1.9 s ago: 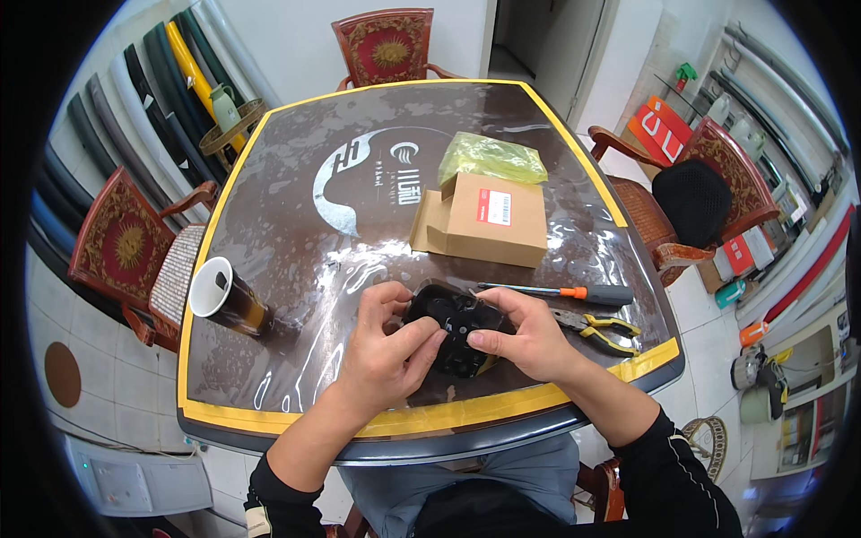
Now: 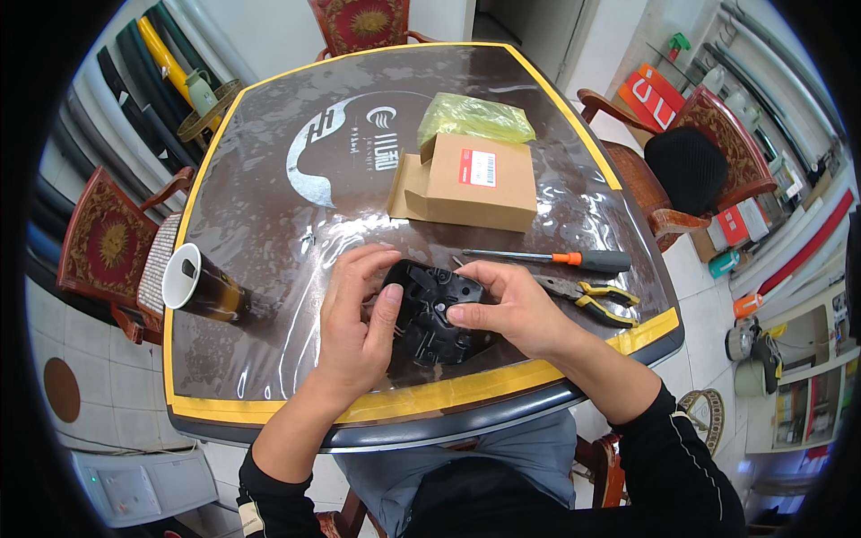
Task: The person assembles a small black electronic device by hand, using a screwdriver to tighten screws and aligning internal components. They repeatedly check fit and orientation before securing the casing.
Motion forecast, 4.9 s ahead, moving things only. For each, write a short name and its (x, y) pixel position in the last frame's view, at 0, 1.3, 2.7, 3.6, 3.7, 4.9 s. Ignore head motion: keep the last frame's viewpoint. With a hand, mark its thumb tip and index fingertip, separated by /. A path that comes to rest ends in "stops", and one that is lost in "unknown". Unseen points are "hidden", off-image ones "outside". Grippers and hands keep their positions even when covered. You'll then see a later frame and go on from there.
black plastic latch device: (433, 313) (430, 296) (407, 280) (417, 278) (416, 279) (398, 283)
left hand: (395, 289)/(394, 257) (408, 306)/(405, 236) (373, 258)/(379, 249) (388, 279)/(376, 253) (391, 278)/(378, 255) (377, 274)/(373, 254)
right hand: (446, 313)/(439, 291) (463, 282)/(442, 287) (450, 309)/(443, 260) (469, 300)/(454, 254) (467, 299)/(453, 252) (445, 317)/(439, 260)

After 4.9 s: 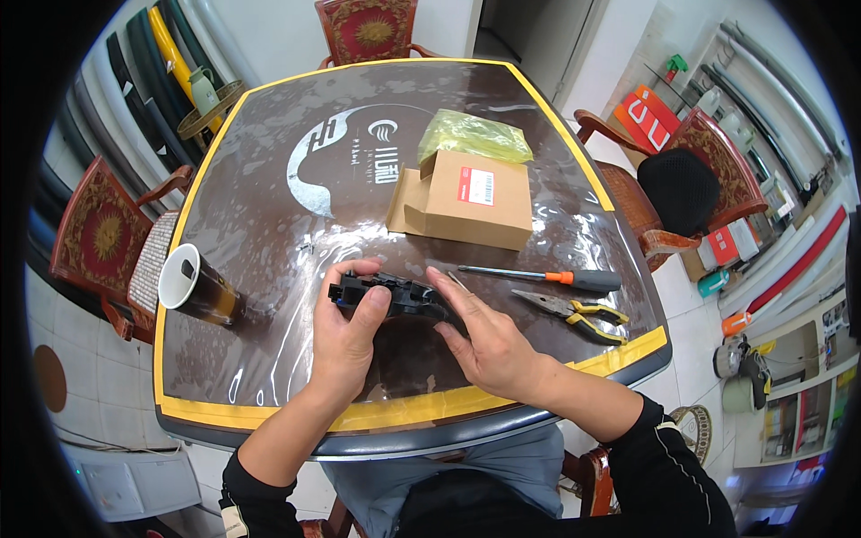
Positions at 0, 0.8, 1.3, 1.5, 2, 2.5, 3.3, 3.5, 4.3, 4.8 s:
black plastic latch device: (396, 296) (413, 290) (405, 296) (407, 294) (401, 282) (399, 282) (405, 292) stops
left hand: (377, 286)/(371, 266) (407, 297)/(378, 277) (373, 267)/(373, 275) (365, 260)/(374, 276) (353, 262)/(354, 246) (331, 259)/(347, 247) (371, 286)/(360, 262) (368, 284)/(360, 260) (364, 291)/(357, 269) (372, 292)/(356, 278)
right hand: (440, 330)/(437, 275) (438, 316)/(434, 295) (454, 300)/(441, 271) (459, 297)/(450, 265) (467, 299)/(462, 258) (466, 304)/(461, 258) (457, 320)/(452, 270) (452, 324)/(449, 272) (451, 326)/(452, 274) (459, 321)/(456, 271)

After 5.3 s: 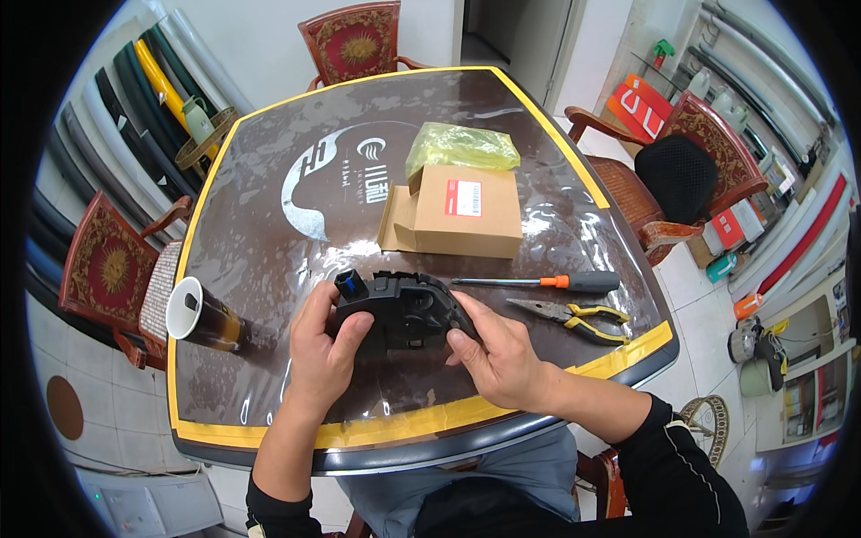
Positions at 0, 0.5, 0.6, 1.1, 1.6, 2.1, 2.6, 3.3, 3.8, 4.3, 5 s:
black plastic latch device: (401, 312) (401, 315) (403, 317) (402, 313) (407, 315) (408, 317) (410, 319) (407, 314) (415, 372) (419, 390) (412, 384)
left hand: (369, 312)/(350, 303) (372, 298)/(357, 292) (373, 296)/(358, 295) (376, 291)/(358, 298) (376, 288)/(367, 305) (381, 284)/(375, 317) (383, 288)/(377, 318) (380, 290)/(377, 298) (393, 373)/(379, 353) (396, 419)/(391, 437) (388, 404)/(391, 416)
right hand: (451, 335)/(446, 291) (445, 326)/(437, 292) (445, 323)/(436, 294) (444, 315)/(434, 293) (446, 310)/(434, 308) (439, 300)/(436, 316) (435, 311)/(434, 315) (436, 312)/(428, 299) (466, 354)/(454, 339) (460, 378)/(452, 390) (456, 377)/(439, 380)

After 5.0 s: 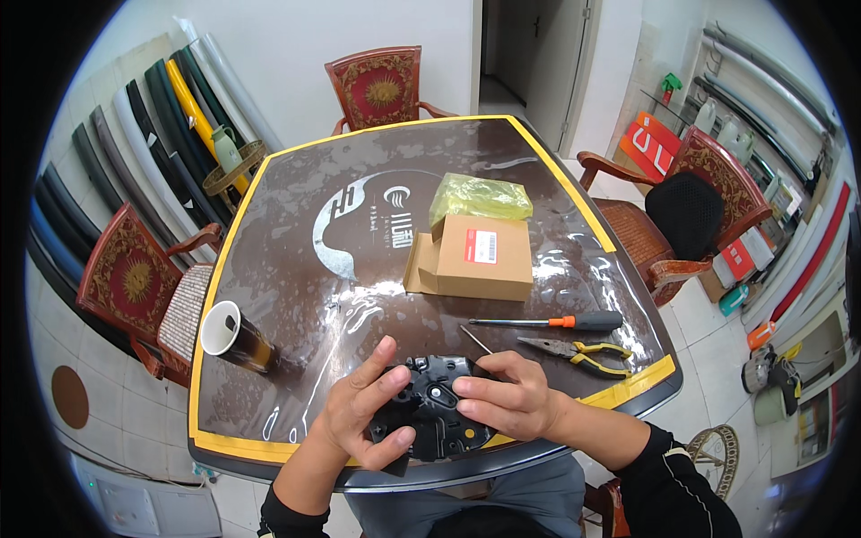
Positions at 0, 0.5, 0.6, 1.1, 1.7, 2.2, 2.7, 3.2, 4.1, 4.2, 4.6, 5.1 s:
black plastic latch device: (430, 406) (430, 407) (430, 408) (430, 412) (430, 371) (429, 359) (430, 365) (437, 371) (440, 356) (427, 364) (411, 403) (417, 411)
left hand: (408, 425)/(411, 432) (409, 425)/(412, 432) (411, 423)/(413, 428) (414, 425)/(419, 434) (431, 394)/(402, 362) (430, 389)/(402, 347) (434, 391)/(410, 354) (439, 392)/(423, 360) (429, 393)/(447, 360) (408, 393)/(430, 370) (431, 446)/(419, 411) (409, 427)/(401, 396)
right hand: (470, 403)/(455, 403) (467, 401)/(453, 400) (467, 401)/(452, 397) (465, 403)/(457, 398) (455, 385)/(460, 348) (454, 381)/(462, 343) (458, 378)/(464, 344) (463, 379)/(467, 351) (469, 389)/(456, 373) (459, 404)/(439, 391) (448, 447)/(434, 433) (492, 422)/(492, 401)

